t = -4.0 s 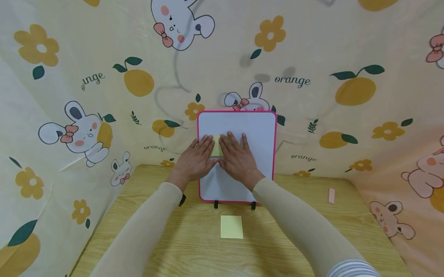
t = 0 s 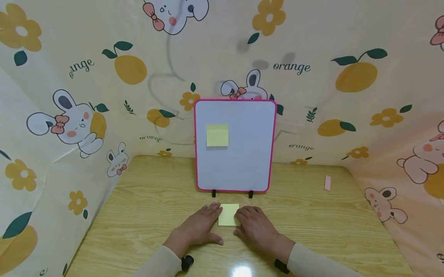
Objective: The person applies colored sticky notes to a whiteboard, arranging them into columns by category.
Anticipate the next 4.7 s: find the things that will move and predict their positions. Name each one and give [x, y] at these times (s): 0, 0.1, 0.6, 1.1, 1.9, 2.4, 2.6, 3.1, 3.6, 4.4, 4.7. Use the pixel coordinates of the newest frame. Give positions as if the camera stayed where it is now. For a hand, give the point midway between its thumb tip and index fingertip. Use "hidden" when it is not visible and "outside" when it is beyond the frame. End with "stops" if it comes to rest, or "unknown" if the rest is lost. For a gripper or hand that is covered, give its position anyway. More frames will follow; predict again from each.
right hand: [240, 225] [240, 225] [239, 224] [239, 225] [238, 225] [238, 223] [238, 222] [239, 220] [240, 216] [241, 214] [241, 209]

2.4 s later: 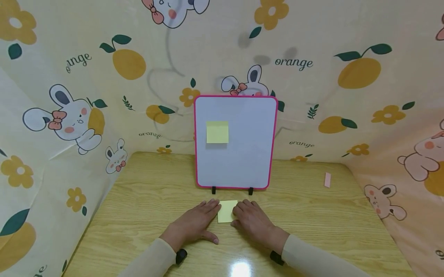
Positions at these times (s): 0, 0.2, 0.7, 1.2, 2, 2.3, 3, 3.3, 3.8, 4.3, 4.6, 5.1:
yellow sticky note: [228, 211] [227, 211] [227, 209] [226, 209] [226, 207] [226, 204] [226, 203] [225, 200] [225, 198] [225, 196] stops
right hand: [238, 220] [238, 220] [239, 217] [241, 213] [241, 211] [241, 207] [240, 204] [240, 199] [239, 194] [240, 191] stops

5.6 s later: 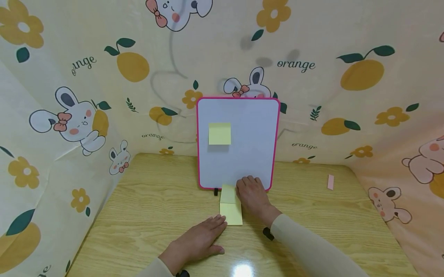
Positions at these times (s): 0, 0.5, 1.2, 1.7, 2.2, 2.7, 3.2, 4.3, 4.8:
yellow sticky note: [229, 194] [230, 192] [221, 164] [215, 156] [215, 154] [215, 155] [215, 157] [216, 162] [217, 161]
right hand: [243, 188] [245, 188] [236, 169] [232, 161] [230, 159] [231, 161] [230, 163] [225, 166] [226, 165]

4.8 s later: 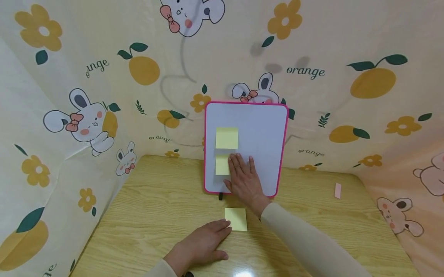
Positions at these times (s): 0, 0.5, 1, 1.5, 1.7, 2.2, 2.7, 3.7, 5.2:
left hand: [233, 241] [235, 241] [221, 191] [232, 174] [233, 173] unknown

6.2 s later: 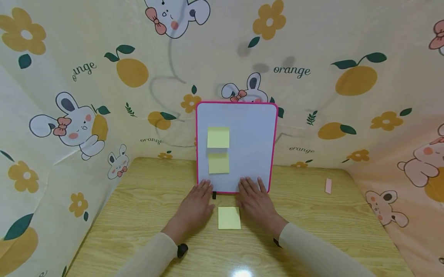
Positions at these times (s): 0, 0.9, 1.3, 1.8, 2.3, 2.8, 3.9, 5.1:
yellow sticky note pad: [230, 218] [229, 217] [226, 217] [212, 214] [206, 213] stops
left hand: [217, 195] [234, 236] [229, 237] [215, 232] [210, 232] [210, 232] [217, 225] [217, 225]
right hand: [243, 192] [244, 228] [238, 232] [224, 229] [218, 229] [237, 215] [325, 194] [325, 195]

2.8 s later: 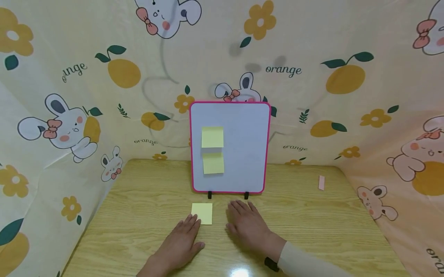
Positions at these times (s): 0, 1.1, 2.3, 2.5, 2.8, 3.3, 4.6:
narrow pink sticky note pad: [321, 182] [321, 182] [323, 182] [322, 183] [317, 185] [309, 189] [274, 205]
left hand: [206, 231] [212, 224] [213, 225] [213, 224] [214, 225] [218, 224] [263, 225]
right hand: [233, 214] [318, 191] [318, 192] [317, 193] [314, 196] [307, 202] [278, 222]

